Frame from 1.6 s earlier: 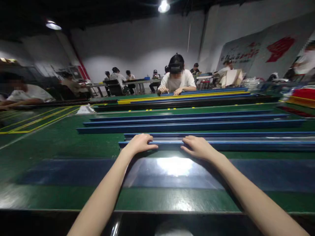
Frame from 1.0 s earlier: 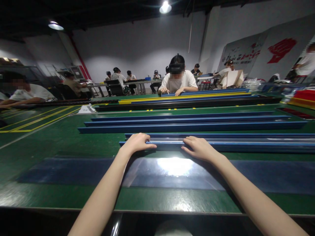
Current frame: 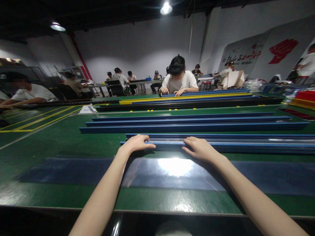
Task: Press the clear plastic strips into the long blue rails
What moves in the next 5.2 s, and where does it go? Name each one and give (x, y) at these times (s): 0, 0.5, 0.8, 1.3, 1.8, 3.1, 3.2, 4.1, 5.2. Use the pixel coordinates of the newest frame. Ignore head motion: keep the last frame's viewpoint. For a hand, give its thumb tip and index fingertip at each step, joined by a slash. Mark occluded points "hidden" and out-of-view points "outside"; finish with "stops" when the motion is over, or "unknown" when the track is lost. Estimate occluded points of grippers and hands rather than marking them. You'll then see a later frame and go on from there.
long blue rail with clear strip: (221, 144) (222, 144) (222, 144) (222, 144) (222, 144) (217, 144) (216, 144) stops

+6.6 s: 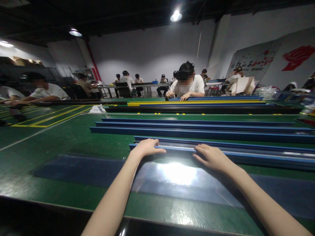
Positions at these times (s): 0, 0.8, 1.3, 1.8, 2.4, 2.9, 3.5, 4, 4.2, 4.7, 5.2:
long blue rail with clear strip: (227, 153) (226, 153) (226, 153) (226, 153) (225, 153) (223, 152) (222, 152) stops
left hand: (165, 152)/(158, 148) (165, 152)/(158, 148) (165, 151)/(158, 148) (166, 152)/(158, 148) (162, 155)/(157, 148) (157, 152)/(152, 148) (156, 153)/(151, 148) (155, 153)/(151, 149) (155, 153)/(151, 149) (149, 143)/(150, 148) (145, 142)/(148, 147)
right hand: (195, 155)/(196, 155) (195, 154)/(196, 155) (195, 154)/(196, 155) (195, 154)/(196, 155) (194, 155)/(193, 153) (185, 153)/(186, 153) (173, 152)/(175, 151) (173, 151)/(175, 151) (172, 152)/(175, 153) (171, 153)/(173, 154) (171, 152)/(171, 152)

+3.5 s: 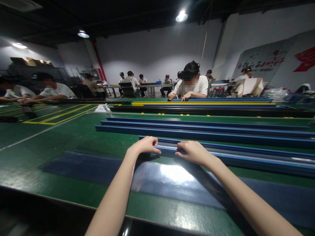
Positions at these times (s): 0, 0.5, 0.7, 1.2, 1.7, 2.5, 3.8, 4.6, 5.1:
long blue rail with clear strip: (229, 155) (228, 155) (227, 156) (227, 156) (227, 156) (228, 157) (232, 156) (222, 155) (212, 153)
left hand: (160, 154)/(155, 148) (159, 153)/(154, 149) (159, 154)/(155, 150) (153, 143)/(154, 148) (149, 143)/(152, 147) (151, 143)/(153, 147) (189, 147)/(185, 144) (167, 138)/(165, 142) (164, 137)/(160, 140)
right hand: (177, 153)/(180, 153) (177, 152)/(179, 153) (177, 153)/(179, 154) (176, 154)/(177, 155) (175, 154)/(176, 153) (175, 154)/(177, 155) (198, 157)/(196, 158) (209, 155)/(207, 142) (208, 154)/(207, 143)

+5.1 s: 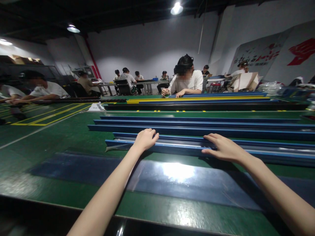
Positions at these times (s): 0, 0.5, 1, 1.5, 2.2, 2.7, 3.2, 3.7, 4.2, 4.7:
long blue rail with clear strip: (207, 148) (201, 147) (190, 147) (188, 146) (188, 146) (186, 145) (182, 144) (176, 141) (182, 142) (183, 140)
left hand: (158, 134)/(155, 137) (182, 141)/(178, 139) (151, 137)/(152, 138) (153, 137)/(152, 138) (174, 138)/(171, 140) (162, 137)/(161, 137) (152, 134)/(150, 135) (168, 135)/(166, 135) (164, 134)/(164, 131) (164, 132)/(163, 128)
right hand: (202, 150)/(202, 138) (184, 151)/(187, 139) (195, 150)/(193, 138) (194, 149)/(194, 138) (194, 149)/(193, 138) (195, 148)/(194, 137) (205, 148)/(206, 137) (178, 145)/(183, 136) (201, 146)/(202, 135) (201, 142)/(198, 129)

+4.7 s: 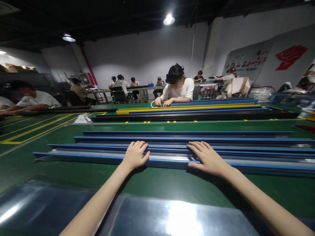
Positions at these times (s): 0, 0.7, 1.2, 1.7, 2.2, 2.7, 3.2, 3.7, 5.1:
long blue rail with clear strip: (170, 161) (167, 155) (169, 148) (171, 145) (173, 149) (172, 153) stops
long blue rail: (186, 136) (186, 136) (186, 136) (186, 136) (186, 136) (186, 136) (184, 130) (182, 124) (188, 173)
left hand: (149, 151)/(149, 146) (146, 149)/(148, 145) (142, 141)/(144, 139) (142, 138)/(143, 138) (143, 142)/(143, 143) (163, 135)/(164, 131) (176, 137)/(173, 127) (174, 131)/(174, 118) (171, 185)/(173, 158)
right hand: (188, 164)/(187, 146) (185, 159)/(186, 146) (177, 150)/(182, 140) (174, 147)/(181, 139) (179, 153)/(184, 144) (190, 135)/(190, 134) (190, 134)/(192, 126) (192, 126)/(194, 118) (204, 184)/(208, 165)

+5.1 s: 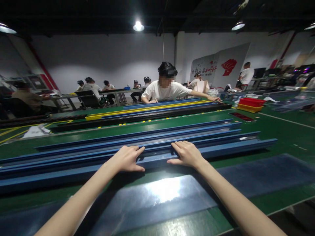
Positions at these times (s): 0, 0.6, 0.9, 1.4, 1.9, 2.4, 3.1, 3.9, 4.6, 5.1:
long blue rail: (157, 158) (158, 162) (159, 163) (156, 163) (155, 165) (150, 166) (137, 171) (126, 171) (121, 171) (104, 174)
left hand: (143, 171)/(145, 149) (144, 174)/(145, 152) (145, 173)/(145, 152) (150, 168)/(145, 151) (151, 167)/(144, 151) (149, 168)/(142, 151) (126, 175)/(124, 157) (163, 154)/(159, 153) (156, 154)/(153, 154) (132, 157)/(134, 152)
right hand: (168, 162)/(172, 148) (168, 166)/(173, 153) (168, 166)/(173, 153) (168, 165)/(172, 152) (168, 165)/(171, 150) (174, 160)/(173, 149) (181, 163)/(182, 148) (165, 166)/(165, 149) (180, 154)/(179, 145) (182, 158)/(184, 143)

